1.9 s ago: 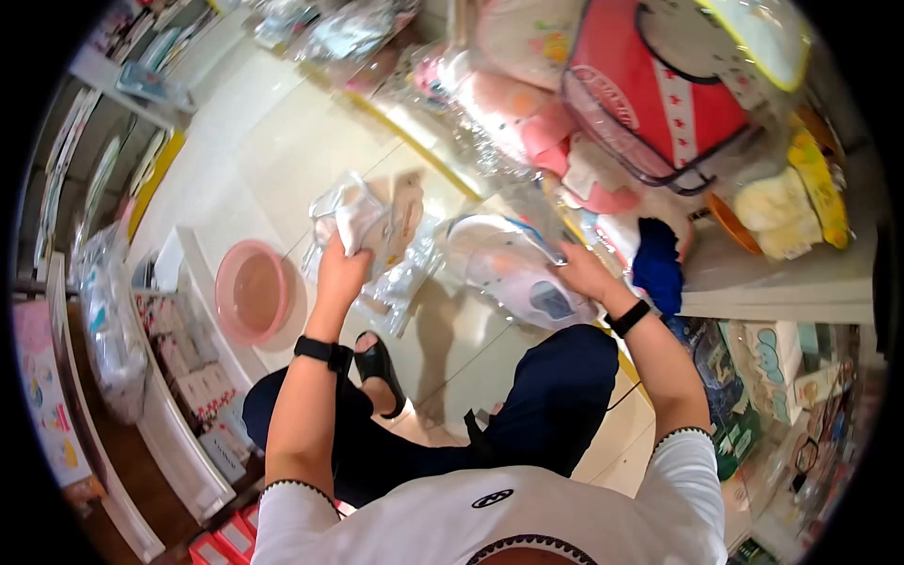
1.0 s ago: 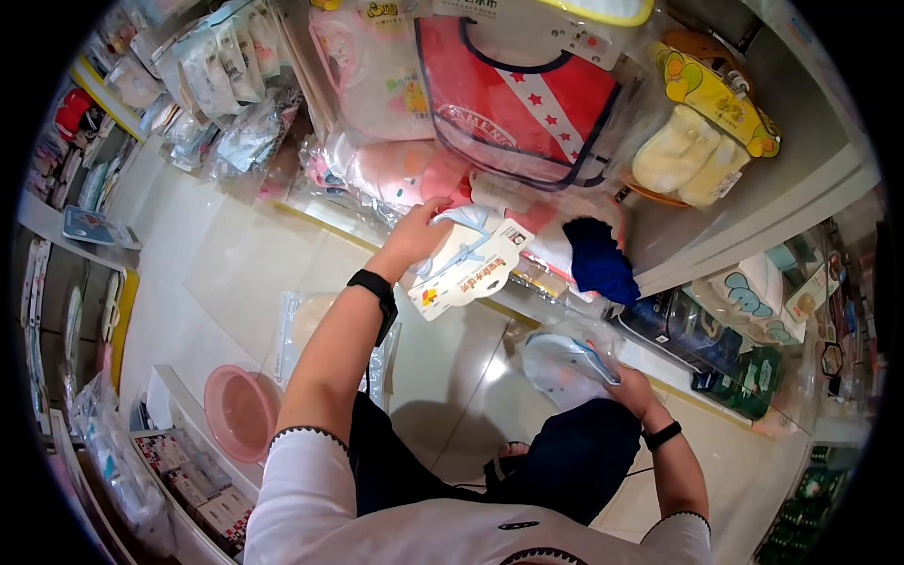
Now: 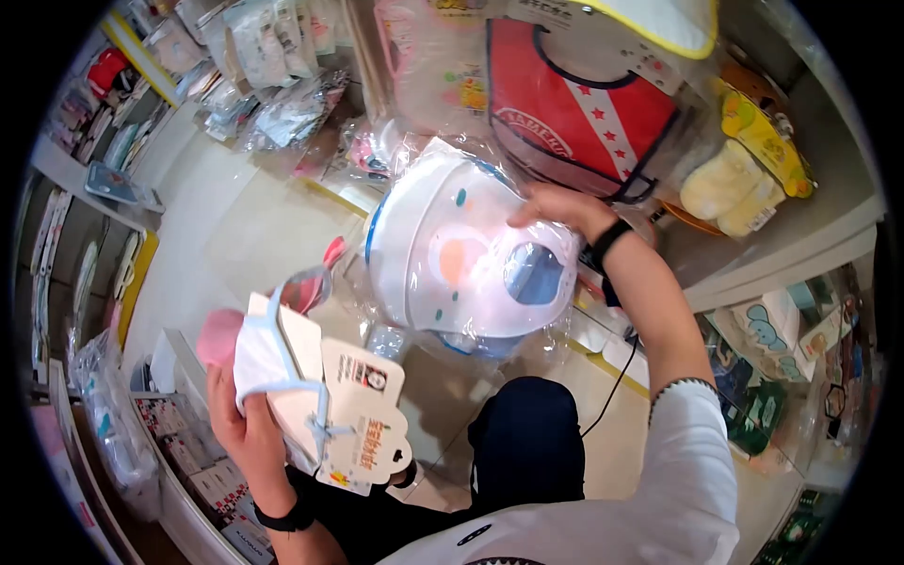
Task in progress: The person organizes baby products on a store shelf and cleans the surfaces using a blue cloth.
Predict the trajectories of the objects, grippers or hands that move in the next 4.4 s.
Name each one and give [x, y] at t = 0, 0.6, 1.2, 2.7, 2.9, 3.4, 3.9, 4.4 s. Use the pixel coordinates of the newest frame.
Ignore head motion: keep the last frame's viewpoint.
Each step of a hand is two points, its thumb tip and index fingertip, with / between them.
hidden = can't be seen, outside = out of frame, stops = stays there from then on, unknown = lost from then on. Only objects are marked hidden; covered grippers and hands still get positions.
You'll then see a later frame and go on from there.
white cloth bibs on cardboard cards: [318, 395] [243, 472] [257, 448] [215, 469] [219, 510] [226, 542] [223, 537] [224, 523]
plastic-wrapped white and blue bibs: [466, 254] [523, 171] [512, 185] [493, 179] stops
pink silicone bib with card: [247, 325] [259, 407] [300, 402] [231, 414] [270, 439] [257, 468] [265, 470] [273, 464]
baby hats in clear bags: [344, 313] [344, 313] [344, 313] [344, 313] [344, 313] [292, 348] [332, 346] [331, 338]
left hand: [246, 394]/[236, 359] [200, 478]/[180, 463] [210, 450]/[192, 428] [182, 474]/[171, 460] [210, 486]/[188, 481] [205, 496]/[192, 488] [205, 486]/[194, 475] [207, 470]/[197, 459]
right hand: [513, 223]/[504, 214] [542, 147]/[544, 124] [551, 155]/[559, 143] [473, 329]/[466, 322] [429, 340]/[428, 326] [346, 318]/[351, 323] [408, 367]/[412, 373] [383, 344]/[386, 345]

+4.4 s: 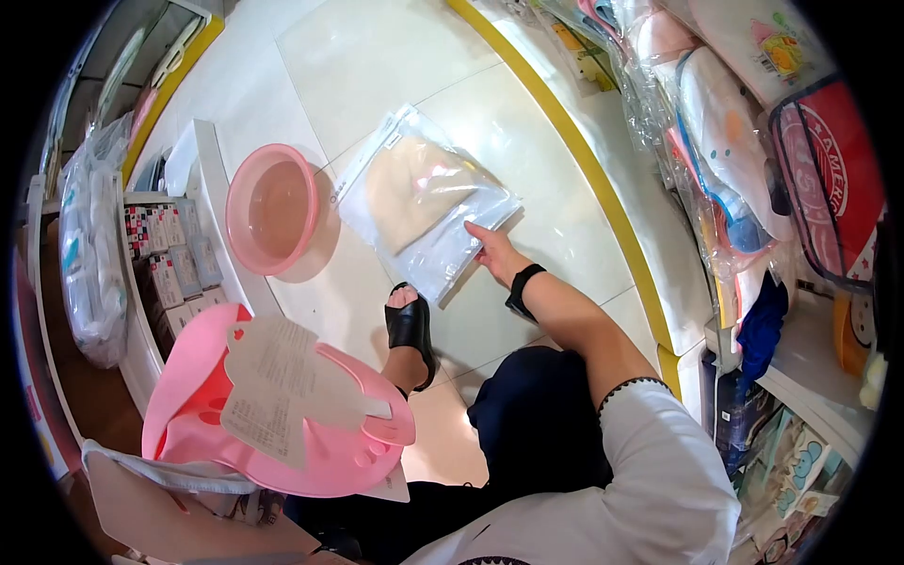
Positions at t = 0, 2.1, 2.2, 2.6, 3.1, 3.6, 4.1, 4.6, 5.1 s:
white cloth bibs on cardboard cards: [191, 511] [326, 418] [359, 435] [343, 427] [360, 423] [313, 470] [190, 457] [145, 493] [188, 322]
pink silicone bib with card: [275, 403] [536, 310] [568, 325] [542, 322] [516, 313] [345, 400] [302, 354] [315, 319] [441, 277]
baby hats in clear bags: [424, 201] [798, 266] [783, 273] stops
blue cloth: [763, 328] [763, 328] [755, 355] [731, 358] [718, 311] [617, 303] [625, 179] [694, 312] [696, 342]
left hand: [162, 413]/[150, 377] [225, 434]/[215, 353] [278, 462]/[240, 370] [234, 441]/[186, 343] [211, 413]/[202, 311] [166, 452]/[141, 380] [181, 418]/[162, 383] [182, 363]/[178, 316] [249, 273]/[271, 227]
right hand: [467, 224]/[466, 224] [781, 384]/[791, 367] [769, 361]/[774, 349] [736, 374]/[753, 356] [735, 354]/[738, 324] [648, 321]/[642, 286] [640, 226]/[638, 200] [688, 341]/[704, 319] [648, 332]/[675, 246]

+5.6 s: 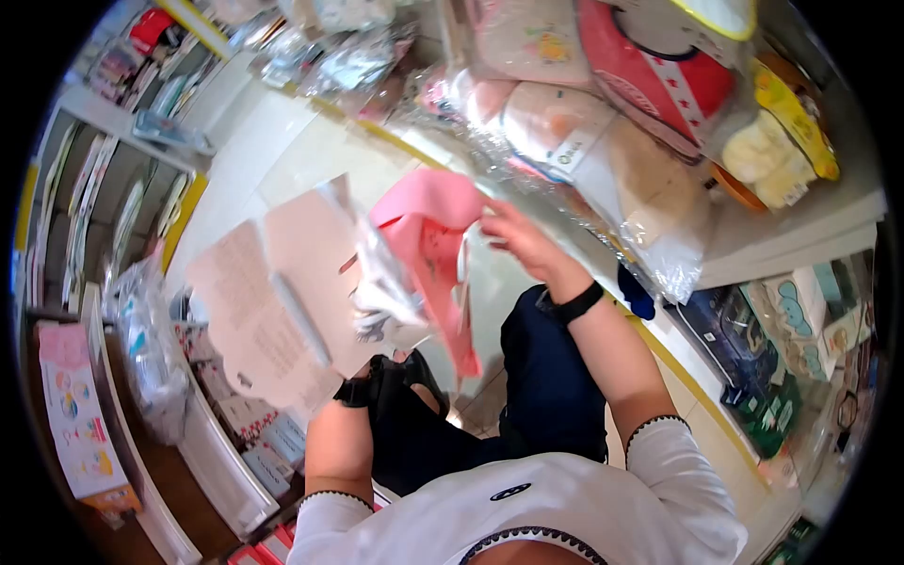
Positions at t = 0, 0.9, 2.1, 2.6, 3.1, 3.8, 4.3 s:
white cloth bibs on cardboard cards: [304, 290] [378, 264] [353, 318] [334, 306] [369, 242] hidden hidden
pink silicone bib with card: [435, 254] [482, 141] [522, 119] [526, 109] [524, 104] [524, 104] hidden
left hand: [337, 273]/[346, 259] [356, 250]/[368, 238] [341, 290]/[355, 280] [315, 278]/[327, 266] [356, 239]/[372, 233] unknown
right hand: [484, 220]/[477, 206] [510, 99]/[497, 95] [555, 88]/[554, 82] [528, 137]/[522, 116] [504, 190]/[493, 184] unknown

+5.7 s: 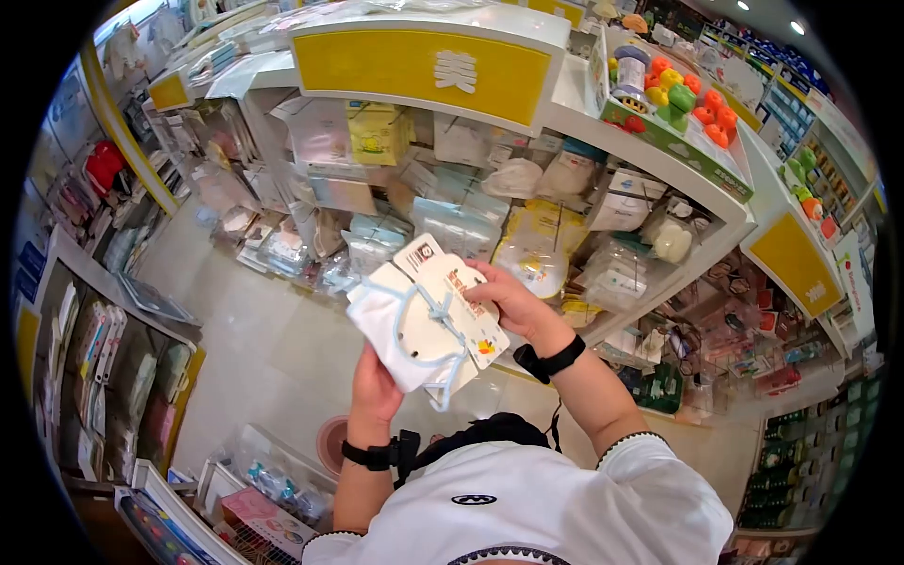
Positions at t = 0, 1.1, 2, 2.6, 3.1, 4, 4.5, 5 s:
white cloth bibs on cardboard cards: [427, 318] [399, 348] [367, 366] [330, 289] [359, 215] [362, 272] [421, 364] [540, 391]
clear plastic zip bag: hidden hidden hidden hidden [234, 78] [282, 274] [358, 378] [465, 394]
left hand: [363, 331]/[391, 311] [334, 362]/[353, 343] [334, 355]/[353, 325] [292, 281]/[296, 269] [240, 102]/[238, 95] [264, 273]/[270, 284] [358, 400]/[354, 401] [475, 405]/[470, 420]
right hand: [470, 293]/[453, 267] [440, 317]/[429, 308] [386, 335]/[381, 321] [353, 278]/[342, 276] [376, 229]/[379, 223] [378, 279]/[381, 271] [443, 359]/[433, 346] [559, 385]/[546, 370]

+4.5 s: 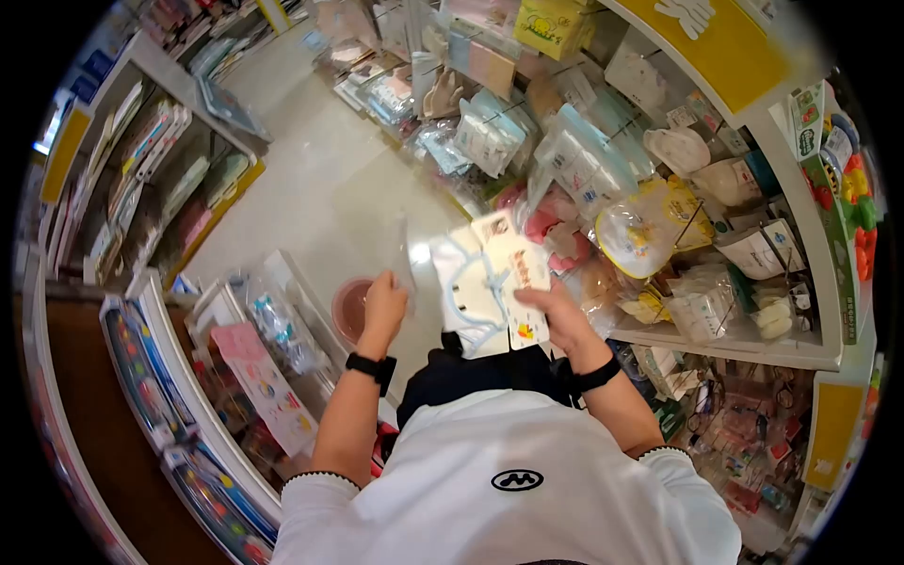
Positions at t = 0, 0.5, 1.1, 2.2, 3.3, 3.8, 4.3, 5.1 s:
white cloth bibs on cardboard cards: [492, 285] [587, 378] [573, 455] [497, 428] [524, 449] [528, 450] [537, 457] [538, 412]
clear plastic zip bag: [412, 261] [515, 337] [500, 395] [414, 367] [449, 409] [502, 412] [509, 398] [554, 406]
left hand: [402, 285]/[397, 283] [519, 353]/[504, 363] [520, 392]/[528, 387] [446, 399]/[436, 384] [494, 413]/[492, 397] [508, 399]/[503, 391] [532, 421]/[532, 408] [563, 462]/[572, 456]
right hand: [519, 294]/[513, 272] [608, 384]/[603, 360] [585, 476]/[579, 451] [503, 447]/[503, 427] [538, 448]/[526, 428] [544, 446]/[537, 434] [549, 441]/[542, 428] [535, 446]/[540, 427]

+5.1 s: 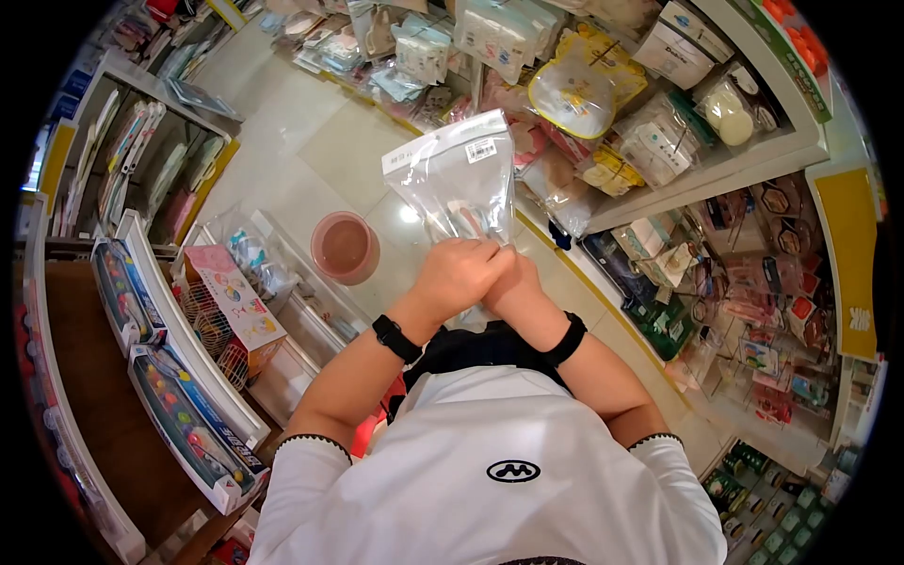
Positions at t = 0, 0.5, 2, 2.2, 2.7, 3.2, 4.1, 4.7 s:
white cloth bibs on cardboard cards: [466, 226] [481, 259] [480, 242] [473, 229] [457, 229] [384, 276] [364, 351] [373, 333]
clear plastic zip bag: [455, 177] [469, 181] [393, 238] [389, 211] [371, 223] [373, 292] [356, 363] [340, 326]
left hand: [494, 261]/[502, 248] [435, 234]/[431, 226] [443, 249]/[440, 245] [435, 246]/[431, 244] [420, 255]/[414, 253] [373, 260]/[375, 262] [353, 310]/[352, 315] [363, 288]/[356, 288]
right hand: [473, 269]/[476, 248] [511, 239]/[507, 224] [486, 261]/[474, 254] [491, 261]/[477, 248] [467, 262]/[454, 240] [410, 298]/[395, 263] [401, 356]/[381, 306] [393, 347]/[385, 316]

